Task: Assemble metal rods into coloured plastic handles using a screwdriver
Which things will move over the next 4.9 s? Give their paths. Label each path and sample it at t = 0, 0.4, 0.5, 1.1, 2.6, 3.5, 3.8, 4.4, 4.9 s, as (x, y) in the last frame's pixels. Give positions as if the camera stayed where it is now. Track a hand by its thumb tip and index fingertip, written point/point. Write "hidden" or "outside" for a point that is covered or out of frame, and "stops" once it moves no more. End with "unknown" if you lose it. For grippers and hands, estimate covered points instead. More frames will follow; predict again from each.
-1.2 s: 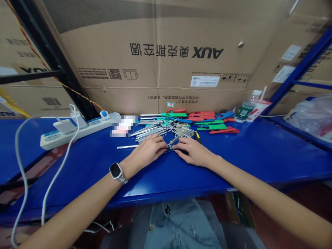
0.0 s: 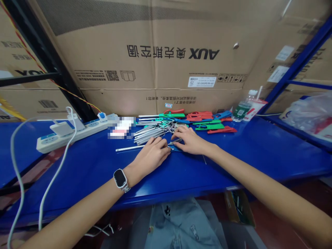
blue plastic handle half: (175, 148) (175, 147) (175, 148) (176, 149) (173, 149) (174, 149) (174, 149) (168, 149) (168, 148)
left hand: (171, 152)/(169, 153) (171, 150)/(169, 153) (171, 150)/(169, 153) (170, 151)/(168, 153) (167, 155)/(161, 147) (162, 145)/(160, 147) (158, 146)/(159, 149) (142, 150)/(148, 147) (144, 144)/(147, 144)
right hand: (174, 143)/(173, 141) (172, 144)/(172, 144) (172, 144)/(172, 144) (171, 144)/(172, 144) (174, 138)/(174, 139) (176, 138)/(174, 139) (175, 139)/(174, 140) (159, 147)/(158, 148) (161, 145)/(157, 146)

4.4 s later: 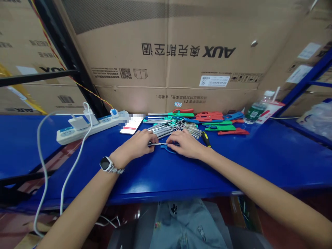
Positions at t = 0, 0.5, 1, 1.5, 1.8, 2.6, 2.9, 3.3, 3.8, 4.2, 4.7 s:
metal rod with wired mechanism: (147, 143) (147, 139) (147, 137) (146, 135) (148, 137) (150, 146) (149, 146) (149, 146) (148, 150) (148, 153) (149, 150)
blue plastic handle half: (177, 147) (177, 146) (178, 147) (178, 148) (178, 148) (179, 150) (179, 150) (179, 151) (179, 152) (179, 153) (184, 152)
left hand: (152, 147)/(158, 145) (154, 141)/(157, 141) (152, 139)/(155, 141) (151, 138)/(156, 139) (153, 139)/(158, 141) (165, 148)/(164, 148) (163, 147)/(164, 147) (164, 147)/(165, 145) (166, 153)/(166, 149) (164, 153)/(166, 152) (166, 150)/(167, 153)
right hand: (168, 145)/(167, 146) (171, 143)/(166, 144) (171, 144)/(168, 145) (171, 145)/(168, 146) (169, 145)/(166, 146) (168, 148)/(167, 150) (168, 148)/(167, 150) (168, 148)/(166, 150) (168, 151)/(167, 154) (170, 151)/(167, 153) (189, 142)/(180, 140)

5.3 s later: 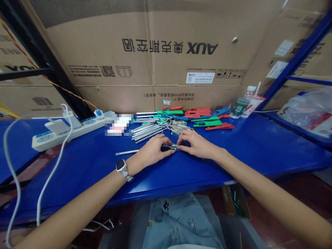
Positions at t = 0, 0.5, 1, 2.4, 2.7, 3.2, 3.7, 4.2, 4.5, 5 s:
left hand: (174, 151)/(172, 147) (172, 149)/(170, 144) (173, 151)/(170, 143) (172, 148)/(171, 144) (170, 145)/(169, 142) (170, 145)/(174, 140) (170, 146)/(171, 141) (167, 148)/(167, 140) (166, 147)/(165, 141) (159, 143)/(160, 145)
right hand: (177, 147)/(177, 146) (176, 140)/(174, 140) (177, 138)/(172, 140) (175, 150)/(172, 146) (176, 147)/(169, 143) (186, 141)/(175, 134) (180, 147)/(177, 147) (179, 145)/(176, 141) (166, 143)/(161, 141) (167, 143)/(165, 143)

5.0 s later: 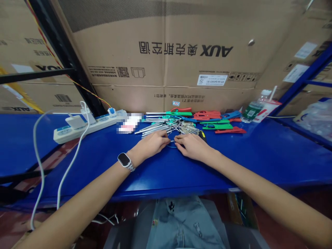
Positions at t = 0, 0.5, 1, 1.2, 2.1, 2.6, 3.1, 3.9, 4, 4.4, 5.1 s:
right hand: (176, 143)/(174, 144) (176, 141)/(178, 145) (178, 141)/(176, 144) (178, 141)/(177, 144) (179, 141)/(178, 146) (179, 141)/(178, 145) (175, 151)/(175, 143) (178, 150)/(177, 146) stops

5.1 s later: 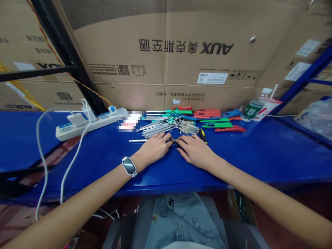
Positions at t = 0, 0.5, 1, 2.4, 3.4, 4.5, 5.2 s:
left hand: (169, 145)/(173, 141) (164, 146)/(171, 142) (165, 147)/(172, 143) (163, 141)/(166, 142) (165, 141)/(166, 143) (163, 143)/(169, 142) (160, 142)/(162, 143)
right hand: (177, 148)/(175, 143) (179, 148)/(177, 145) (179, 147)/(176, 145) (171, 141)/(169, 143) (174, 141)/(172, 145) (173, 144)/(174, 145) (167, 147)/(164, 142)

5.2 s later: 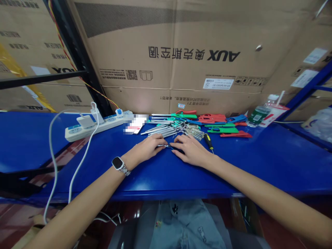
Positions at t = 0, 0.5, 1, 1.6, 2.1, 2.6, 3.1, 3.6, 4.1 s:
metal rod with wired mechanism: (155, 145) (155, 146) (155, 146) (155, 146) (159, 144) stops
blue plastic handle half: hidden hidden hidden hidden hidden (185, 118) (185, 116) (185, 137) (189, 140)
left hand: (165, 146)/(168, 147) (165, 147)/(170, 147) (166, 146)/(170, 147) (166, 146)/(168, 150) (171, 140)/(174, 137) (180, 121)/(180, 118) (179, 118)/(180, 116) (179, 136)/(179, 135) (177, 138)/(177, 137)
right hand: (173, 151)/(169, 146) (172, 149)/(168, 147) (173, 151)/(167, 148) (176, 151)/(166, 144) (182, 140)/(175, 135) (190, 123)/(186, 119) (191, 121)/(186, 116) (187, 138)/(183, 133) (186, 118)/(184, 118)

